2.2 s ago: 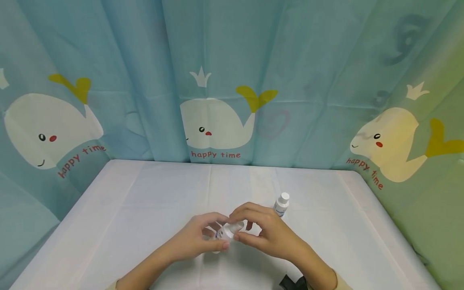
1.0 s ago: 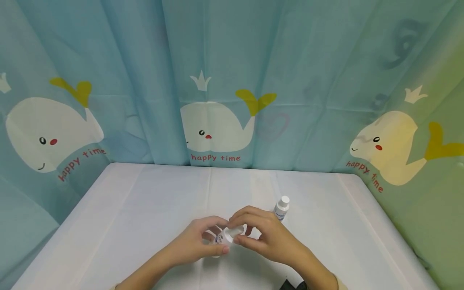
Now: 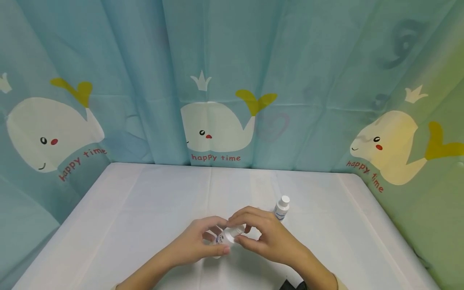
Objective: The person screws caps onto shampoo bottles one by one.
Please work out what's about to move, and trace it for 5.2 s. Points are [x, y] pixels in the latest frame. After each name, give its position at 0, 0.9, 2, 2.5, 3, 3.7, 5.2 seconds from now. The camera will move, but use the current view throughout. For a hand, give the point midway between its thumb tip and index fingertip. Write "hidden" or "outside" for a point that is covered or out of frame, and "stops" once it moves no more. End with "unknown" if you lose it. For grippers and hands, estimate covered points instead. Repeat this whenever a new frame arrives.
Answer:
small white shampoo bottle: [225, 237] [225, 235] [225, 236] [225, 236] [225, 236] [225, 236] [219, 221]
white screw cap: [238, 230] [237, 228] [238, 229] [238, 229] [237, 228] [238, 231] [228, 213]
left hand: [231, 239] [231, 236] [231, 238] [232, 237] [231, 237] [232, 239] [223, 222]
right hand: [231, 233] [235, 231] [233, 234] [233, 233] [232, 233] [235, 237] [228, 221]

